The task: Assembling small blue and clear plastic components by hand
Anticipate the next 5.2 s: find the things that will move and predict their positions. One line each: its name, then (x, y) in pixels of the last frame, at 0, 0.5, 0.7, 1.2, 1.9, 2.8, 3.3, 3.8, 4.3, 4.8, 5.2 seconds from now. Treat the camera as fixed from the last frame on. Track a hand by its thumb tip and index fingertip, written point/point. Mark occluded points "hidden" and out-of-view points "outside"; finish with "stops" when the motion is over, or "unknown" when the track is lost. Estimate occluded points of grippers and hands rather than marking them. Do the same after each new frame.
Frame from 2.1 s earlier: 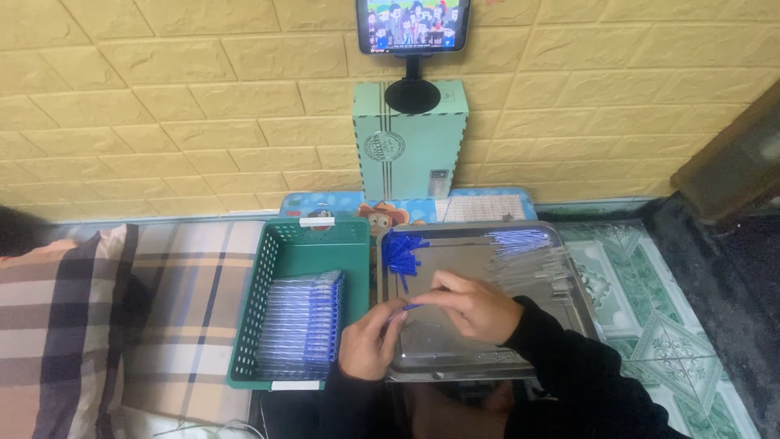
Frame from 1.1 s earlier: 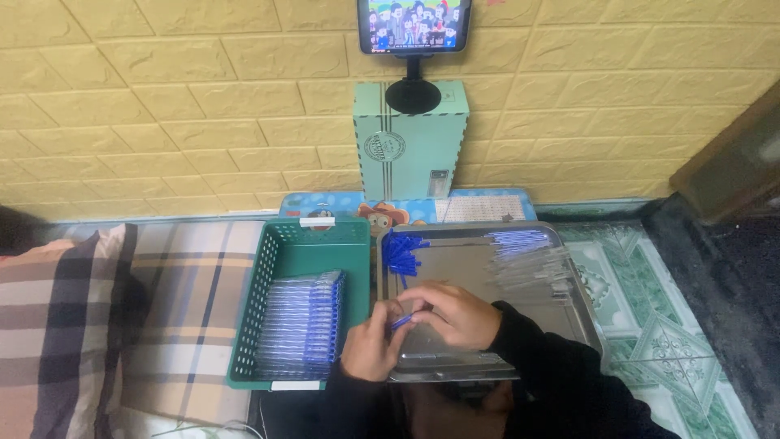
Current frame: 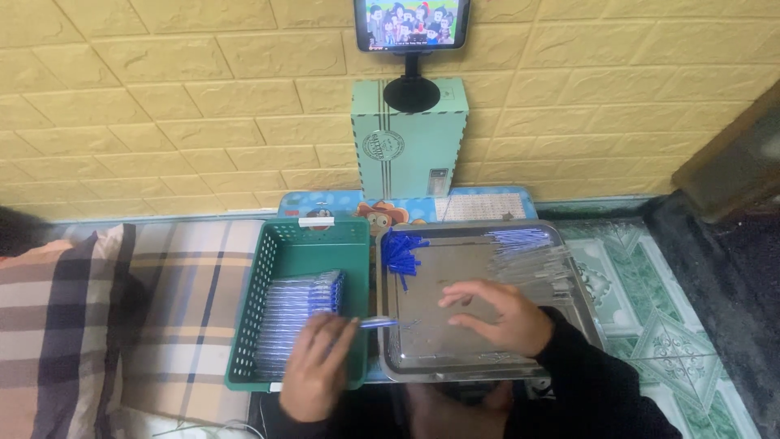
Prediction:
clear pen with blue end: (364, 323) (303, 316) (305, 308) (307, 293) (307, 292) hidden hidden hidden hidden hidden hidden
clear pen barrel: hidden hidden hidden hidden hidden hidden hidden (551, 288) (467, 278) (400, 311) (407, 318)
left hand: (342, 352)/(356, 316) (289, 337)/(299, 310) (289, 321)/(301, 300) (294, 316)/(301, 292) (296, 314)/(299, 295) (366, 316)/(372, 295) (531, 305)/(536, 298) (543, 307)/(538, 311) (436, 302)/(450, 278) (401, 322)/(399, 319) (408, 329)/(411, 314)
right hand: (454, 327)/(446, 293) (517, 310)/(514, 280) (520, 309)/(518, 282) (518, 313)/(515, 286) (516, 317)/(512, 292) (544, 302)/(544, 280) (572, 299)/(576, 275) (580, 302)/(581, 277) (518, 321)/(513, 304) (440, 335)/(440, 324) (435, 331)/(437, 326)

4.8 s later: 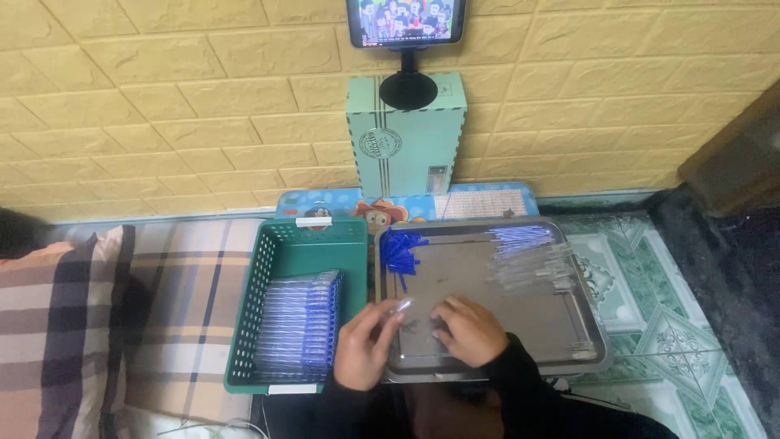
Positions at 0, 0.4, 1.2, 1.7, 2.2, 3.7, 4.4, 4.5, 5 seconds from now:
clear pen barrel: (397, 309) (405, 315) (406, 319) (410, 321) (409, 320) (405, 322) (403, 319) stops
small metal spring: hidden hidden (438, 305) (426, 312) (421, 314) hidden hidden hidden hidden
left hand: (399, 320)/(397, 317) (406, 327)/(409, 312) (407, 331)/(410, 317) (411, 333)/(413, 322) (409, 330)/(412, 319) (409, 332)/(413, 319) (406, 331)/(411, 312) (406, 331)/(411, 312) (401, 325)/(408, 312)
right hand: (440, 332)/(439, 321) (434, 328)/(436, 323) (443, 313)/(438, 302) (437, 310)/(434, 303) (434, 315)/(427, 305) (512, 235)/(516, 235) (522, 239)/(519, 237) (522, 238)/(518, 237) (517, 232)/(514, 226)

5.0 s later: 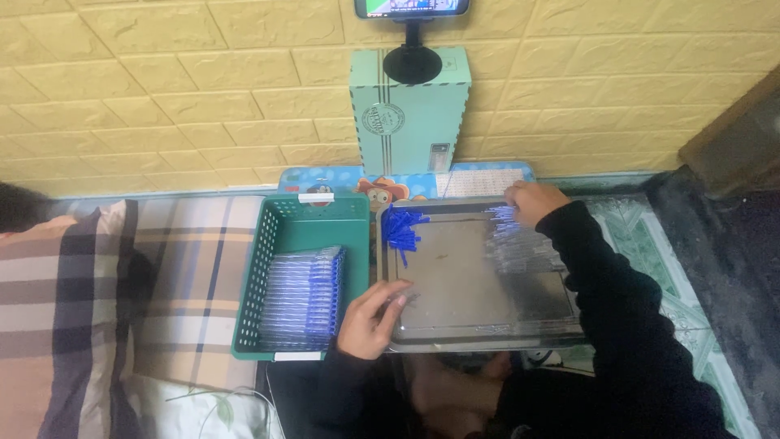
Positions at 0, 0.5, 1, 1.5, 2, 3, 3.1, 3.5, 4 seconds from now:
thin blue ink refill: (514, 205) (462, 263) (438, 282) (430, 286) (420, 291) hidden hidden hidden hidden
right hand: (519, 212)/(516, 206) (460, 271)/(452, 268) (444, 286)/(433, 283) (434, 292)/(422, 278) (438, 293)/(427, 290) (447, 260)/(429, 236) (447, 249)/(433, 229) (437, 240)/(434, 226) (433, 224)/(433, 221)

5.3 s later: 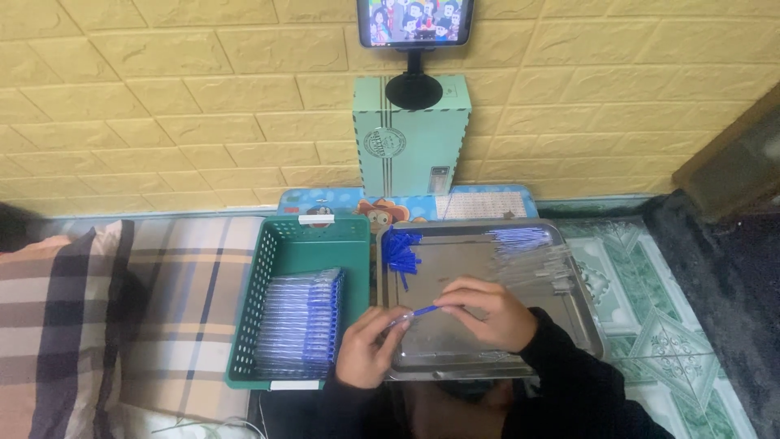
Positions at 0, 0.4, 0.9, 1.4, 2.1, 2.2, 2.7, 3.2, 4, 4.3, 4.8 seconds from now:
clear pen barrel: (401, 318) (405, 317) (407, 319) (408, 324) (405, 321) (404, 322) (298, 312) (302, 300) (302, 295) hidden hidden
blue plastic pen end piece: (427, 310) (431, 310) (434, 311) (428, 319) (424, 318) (425, 320) (324, 314) (324, 301) (324, 293) hidden hidden
left hand: (405, 327)/(409, 315) (409, 329)/(411, 315) (403, 333)/(404, 307) (406, 337)/(406, 304) (401, 335)/(402, 314) (390, 335)/(393, 319) (287, 325)/(294, 312) (287, 320)/(296, 300) (284, 322)/(292, 302) (308, 335)/(326, 311) (323, 332)/(338, 313)
right hand: (447, 313)/(436, 306) (452, 315)/(440, 307) (448, 317)/(440, 303) (434, 329)/(426, 312) (437, 325)/(435, 311) (441, 329)/(438, 315) (463, 339)/(457, 310) (504, 322)/(505, 292) (510, 324)/(509, 298) (511, 322)/(511, 301) (514, 323)/(515, 301)

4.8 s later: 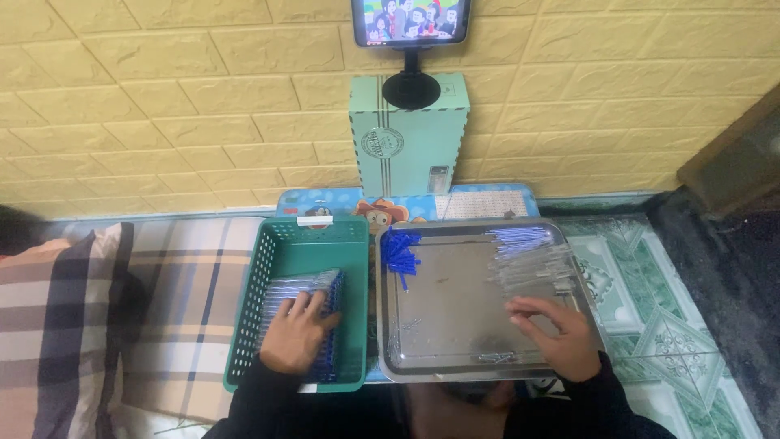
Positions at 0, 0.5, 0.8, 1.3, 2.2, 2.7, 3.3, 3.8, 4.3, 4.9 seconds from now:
clear pen barrel: hidden hidden hidden hidden (545, 263) (545, 258) (412, 307) (407, 308) stops
left hand: (322, 333)/(338, 314) (365, 354)/(381, 294) (508, 321)/(512, 302) (535, 290)/(532, 277) (535, 282)/(534, 268) (524, 277)/(524, 266) (405, 316)/(412, 300) (407, 322)/(410, 299) (405, 320)/(408, 306) (403, 320)/(405, 309)
right hand: (514, 324)/(515, 302) (518, 320)/(520, 301) (535, 321)/(537, 301) (562, 325)/(565, 309) (567, 329)/(570, 316) (555, 336)/(557, 324) (432, 370)/(421, 349) (421, 371)/(411, 358) (412, 370)/(411, 365) (405, 369)/(408, 352)

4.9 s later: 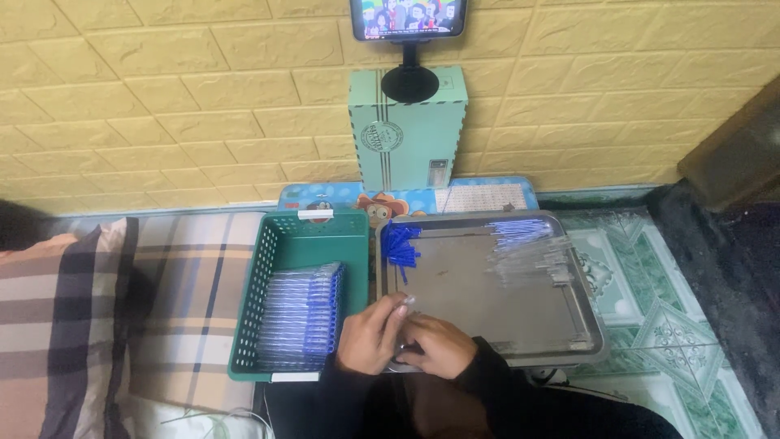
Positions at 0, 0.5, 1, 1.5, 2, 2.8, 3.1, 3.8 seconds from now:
right hand: (406, 360)/(408, 344) (406, 355)/(405, 340) (405, 356)/(408, 349) (413, 350)/(406, 339) (416, 347)/(409, 342) (440, 305)/(440, 300) (438, 303)/(437, 296) (440, 310)/(436, 302)

